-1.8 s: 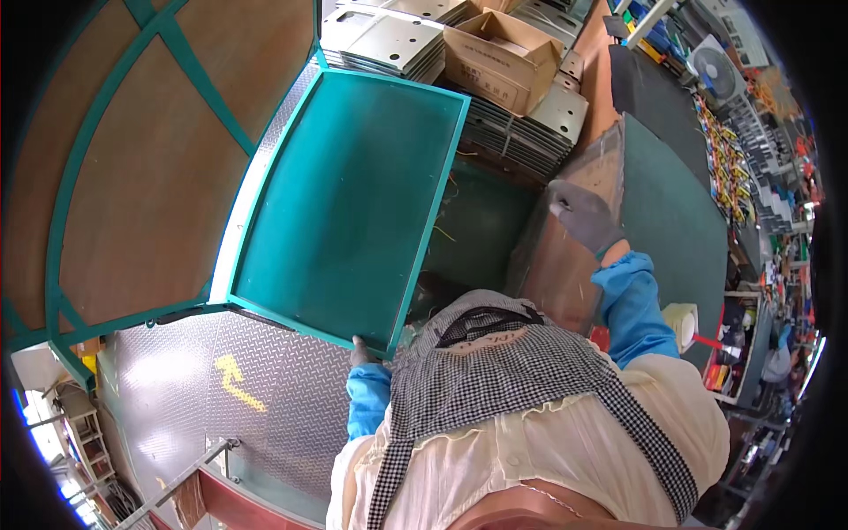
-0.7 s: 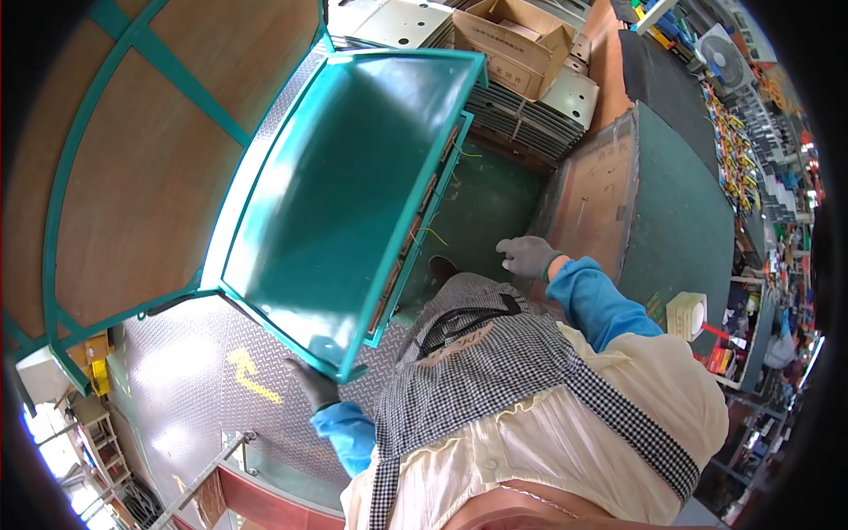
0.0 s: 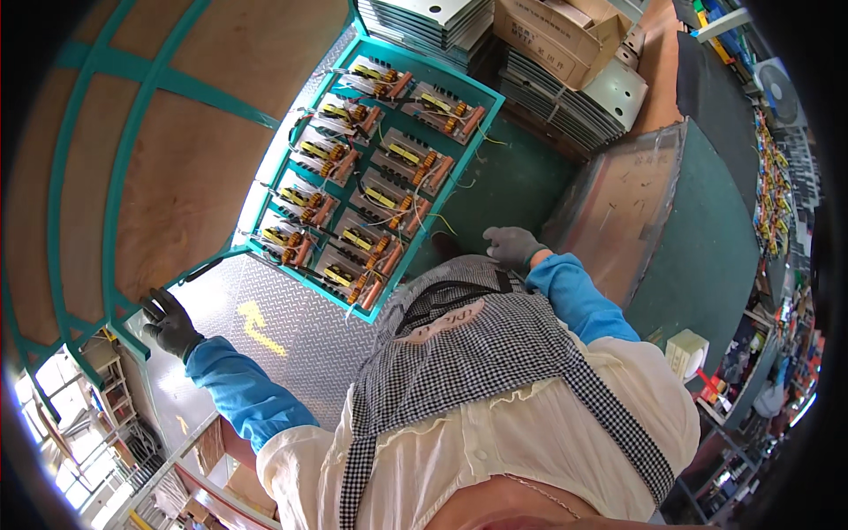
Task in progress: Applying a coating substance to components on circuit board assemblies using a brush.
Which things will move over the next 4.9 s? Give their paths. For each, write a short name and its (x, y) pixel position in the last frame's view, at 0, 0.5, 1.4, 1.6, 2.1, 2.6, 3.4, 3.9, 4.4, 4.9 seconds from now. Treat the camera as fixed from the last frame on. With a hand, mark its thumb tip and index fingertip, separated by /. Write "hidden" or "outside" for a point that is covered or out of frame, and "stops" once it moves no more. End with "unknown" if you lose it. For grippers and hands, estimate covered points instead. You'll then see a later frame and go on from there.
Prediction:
bare green circuit board: hidden (648, 342) (639, 348) (649, 342) (510, 104) (434, 83) (415, 99) (410, 116) (411, 126) (416, 126)
left hand: (142, 326)/(139, 303) (280, 264)/(285, 249) (450, 244)/(442, 240) (447, 223)/(439, 220) (432, 188)/(424, 182) (477, 157)/(461, 145) (479, 160)/(464, 149) (455, 172)/(437, 162) (456, 174)/(440, 164) (455, 171)/(444, 162)
right hand: (490, 251)/(488, 237) (509, 263)/(510, 247) (637, 352)/(659, 365) (651, 348)/(665, 342) (517, 110)/(518, 96) (443, 85)/(446, 81) (423, 105)/(427, 103) (413, 128)/(420, 122) (412, 123)/(418, 121) (419, 124)/(423, 117)

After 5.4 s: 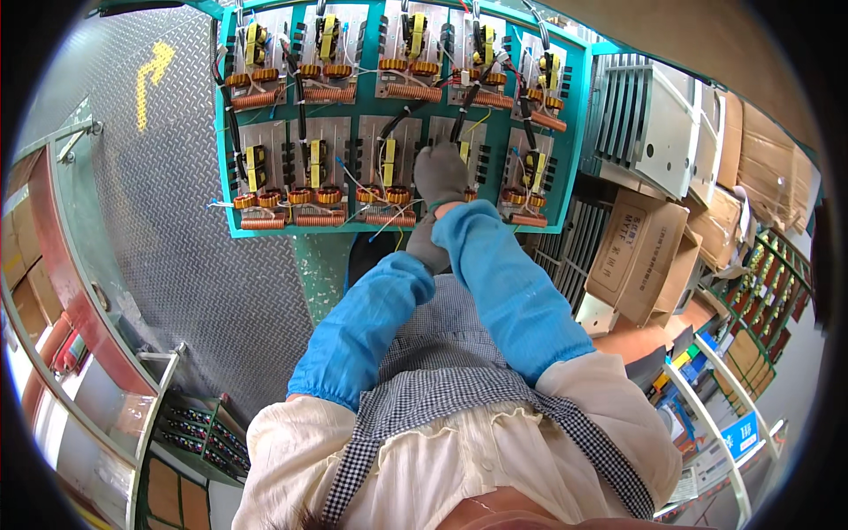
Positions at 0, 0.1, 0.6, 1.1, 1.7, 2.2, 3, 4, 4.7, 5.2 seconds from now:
bare green circuit board: (439, 140) (427, 141) (426, 152) (455, 157) (369, 133) (360, 143) (310, 147) (307, 146) (278, 134) (318, 139)
left hand: (458, 242)/(458, 224) (458, 239)/(459, 222) (407, 218)/(396, 194) (413, 215)/(414, 192) (413, 217)/(399, 191) (361, 217)/(343, 198) (337, 206)/(320, 188) (321, 187)/(307, 200) (341, 178)/(335, 190) (309, 196)/(308, 202)
right hand: (426, 148)/(437, 149) (412, 148)/(425, 146) (425, 157)/(430, 153) (457, 154)/(472, 151) (352, 143)/(367, 134) (358, 139)/(369, 129) (311, 146)/(333, 136) (293, 148)/(318, 136) (267, 153)/(287, 143) (302, 137)/(326, 145)

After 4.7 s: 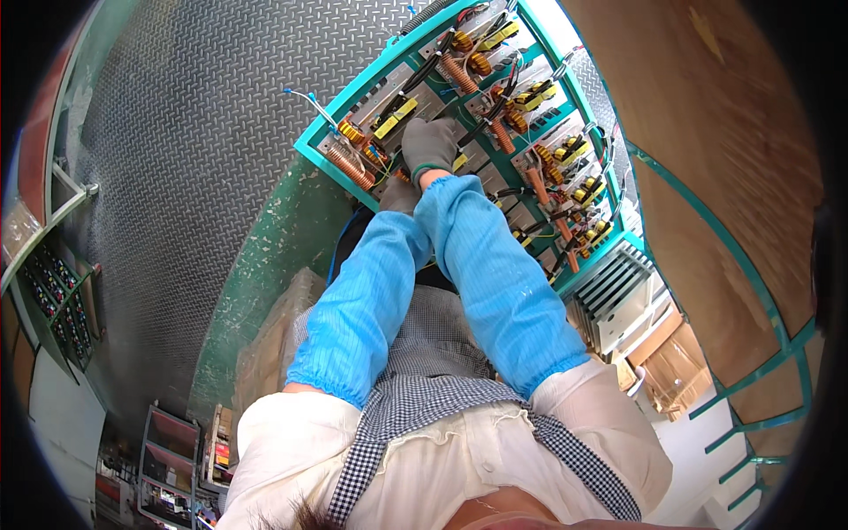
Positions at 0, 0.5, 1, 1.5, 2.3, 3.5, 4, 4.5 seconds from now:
bare green circuit board: (444, 117) (471, 157) (443, 143) (406, 99) (519, 48) (520, 61) (551, 75) (550, 85)
left hand: (425, 183)/(403, 183) (405, 179)/(391, 179) (390, 161)/(372, 147) (386, 159)/(376, 145) (392, 120)/(383, 101) (401, 94)/(394, 80) stops
right hand: (424, 120)/(437, 127) (466, 145)/(467, 165) (448, 145)/(457, 154) (403, 103)/(415, 104) (515, 51)/(515, 55) (521, 72)/(524, 70) (553, 81)/(551, 85) (552, 83)/(558, 89)

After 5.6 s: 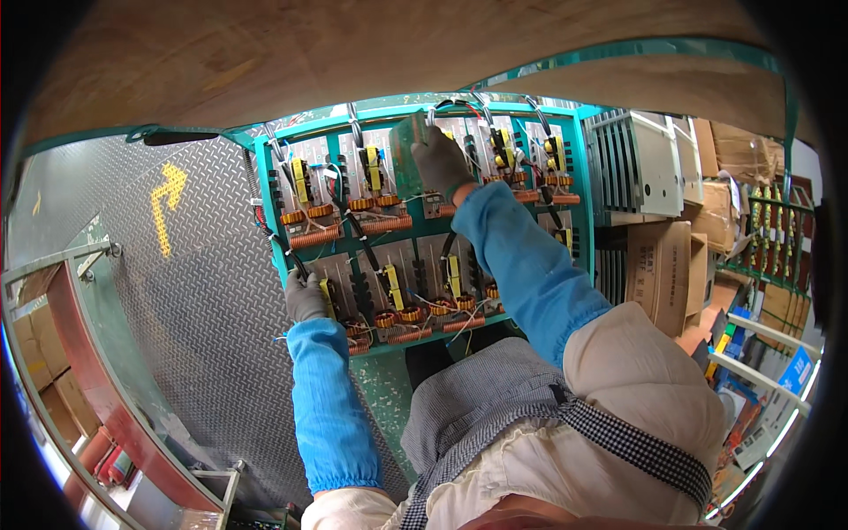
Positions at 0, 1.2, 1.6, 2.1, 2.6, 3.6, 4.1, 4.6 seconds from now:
bare green circuit board: (409, 154) (428, 142) (393, 136) (487, 129) (458, 138) (501, 127) (456, 130) (510, 121)
left hand: (313, 276)/(300, 270) (307, 276)/(296, 273) (305, 278)/(294, 274) (373, 244)/(352, 227) (454, 210)/(447, 186) (443, 204)/(443, 186) (441, 209)/(442, 190) (436, 215)/(433, 190)
right hand: (413, 144)/(424, 140) (434, 137)/(444, 132) (387, 155)/(394, 139) (491, 129)/(498, 131) (463, 146)/(472, 141) (505, 135)/(517, 128) (448, 151)/(456, 148) (516, 133)/(516, 130)

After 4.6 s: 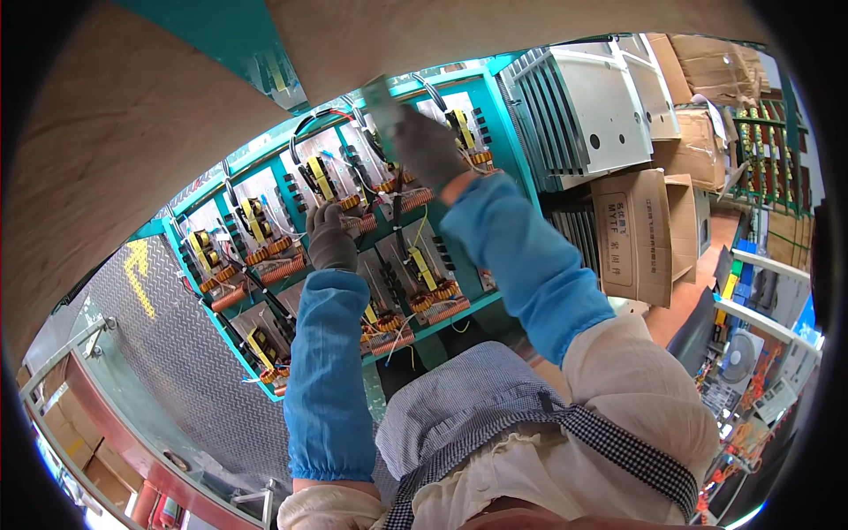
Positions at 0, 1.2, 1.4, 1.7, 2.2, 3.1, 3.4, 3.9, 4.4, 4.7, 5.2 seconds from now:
bare green circuit board: (384, 113) (419, 115) (426, 109) (437, 115) (416, 117) (517, 101) (548, 248) (533, 432) (490, 512) (497, 512) hidden
left hand: (349, 231)/(337, 207) (352, 231)/(338, 206) (351, 224)/(340, 202) (349, 229)/(336, 206) (349, 231)/(334, 208) (337, 220)/(323, 204) (328, 212)/(318, 189) (428, 177)/(422, 157) (481, 298)/(475, 279) (433, 312)/(422, 302) (411, 286)/(421, 262)
right hand: (394, 125)/(397, 119) (436, 116)/(448, 113) (438, 117)/(449, 111) (448, 127)/(456, 126) (417, 138)/(416, 132) (512, 121)/(511, 116) (559, 266)/(560, 257) (528, 449)/(529, 439) (481, 525)/(482, 517) (495, 526)/(495, 529) (592, 422)/(600, 413)

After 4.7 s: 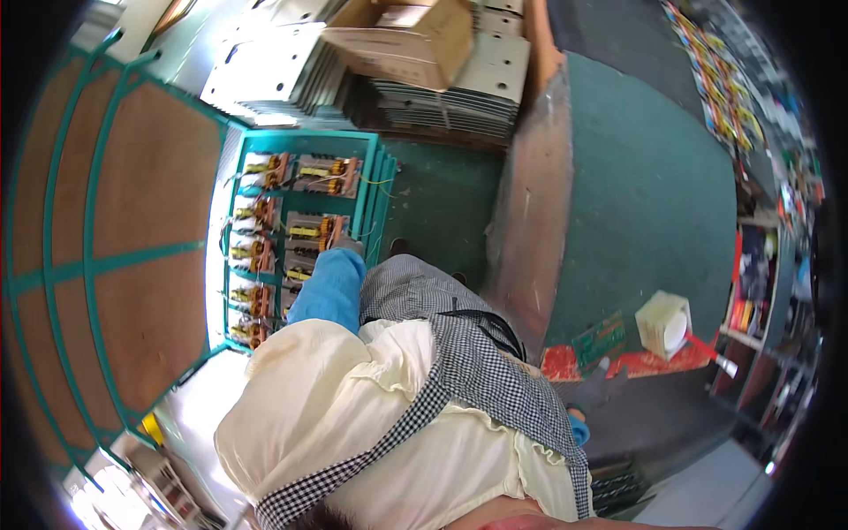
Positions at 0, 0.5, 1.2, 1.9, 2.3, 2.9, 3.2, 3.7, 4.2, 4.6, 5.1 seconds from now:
circuit assembly with yellow transformer: (325, 175) (325, 175) (326, 178) (488, 49) (588, 62) (598, 67) (600, 36) (600, 44) stops
circuit assembly with yellow transformer: (314, 232) (314, 232) (320, 245) (324, 89) outside (595, 9) stops
circuit assembly with yellow transformer: (299, 272) (299, 272) (299, 272) (299, 272) (299, 272) (299, 272) (299, 272) (299, 272) (308, 275) (308, 279) (291, 180)
circuit assembly with yellow transformer: (265, 171) (265, 171) (265, 171) (265, 171) (265, 171) (265, 171) (265, 171) (265, 171) (267, 169) (278, 169) (357, 58)
left hand: (357, 245)/(353, 247) (313, 249)/(309, 234) (322, 245)/(321, 234) (317, 100)/(312, 83) outside outside (357, 77)/(351, 69) (323, 292)/(313, 287) (324, 283)/(321, 274) (321, 288)/(322, 280) (291, 204)/(283, 192)
right hand: (608, 359)/(622, 364) (437, 172)/(440, 158) (332, 188)/(332, 179) (505, 54)/(505, 39) (601, 59)/(599, 59) (614, 60)/(610, 56) (600, 24)/(594, 12) (306, 155)/(298, 149) (265, 180)/(267, 161) (280, 171)/(282, 160) (370, 74)/(378, 57)

